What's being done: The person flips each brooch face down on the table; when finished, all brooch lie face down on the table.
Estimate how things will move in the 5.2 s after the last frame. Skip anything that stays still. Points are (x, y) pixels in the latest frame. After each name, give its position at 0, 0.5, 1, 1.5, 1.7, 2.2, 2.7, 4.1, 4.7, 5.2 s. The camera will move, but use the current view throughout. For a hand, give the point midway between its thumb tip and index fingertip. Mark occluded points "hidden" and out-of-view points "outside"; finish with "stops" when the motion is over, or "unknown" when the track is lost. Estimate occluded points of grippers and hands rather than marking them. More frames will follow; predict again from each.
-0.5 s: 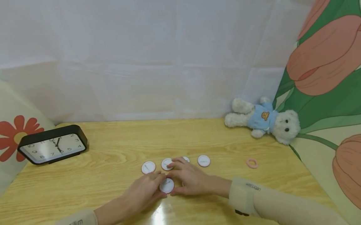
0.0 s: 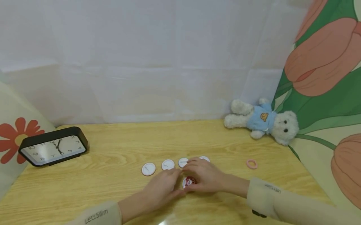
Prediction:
red cartoon brooch with white back: (189, 183) (190, 184) (190, 184) (188, 182) (188, 177) (184, 172) (183, 169) (184, 170) (183, 182) (184, 183)
left hand: (172, 179) (173, 181) (174, 183) (176, 182) (177, 178) (171, 172) (172, 169) (171, 169) (171, 181) (179, 177)
right hand: (171, 179) (177, 181) (177, 183) (177, 182) (177, 177) (173, 172) (172, 168) (173, 171) (172, 183) (176, 181)

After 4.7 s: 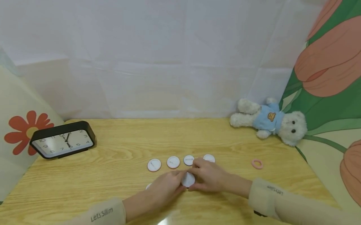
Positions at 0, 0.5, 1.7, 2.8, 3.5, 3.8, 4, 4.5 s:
white brooch with red flower: hidden hidden (212, 181) (205, 166) (206, 160) (207, 162) (205, 161) (205, 166)
left hand: (176, 178) (184, 175) (192, 179) (191, 166) (191, 158) (194, 160) (192, 161) (193, 165)
right hand: (177, 180) (181, 178) (199, 180) (194, 165) (196, 159) (195, 157) (193, 158) (194, 165)

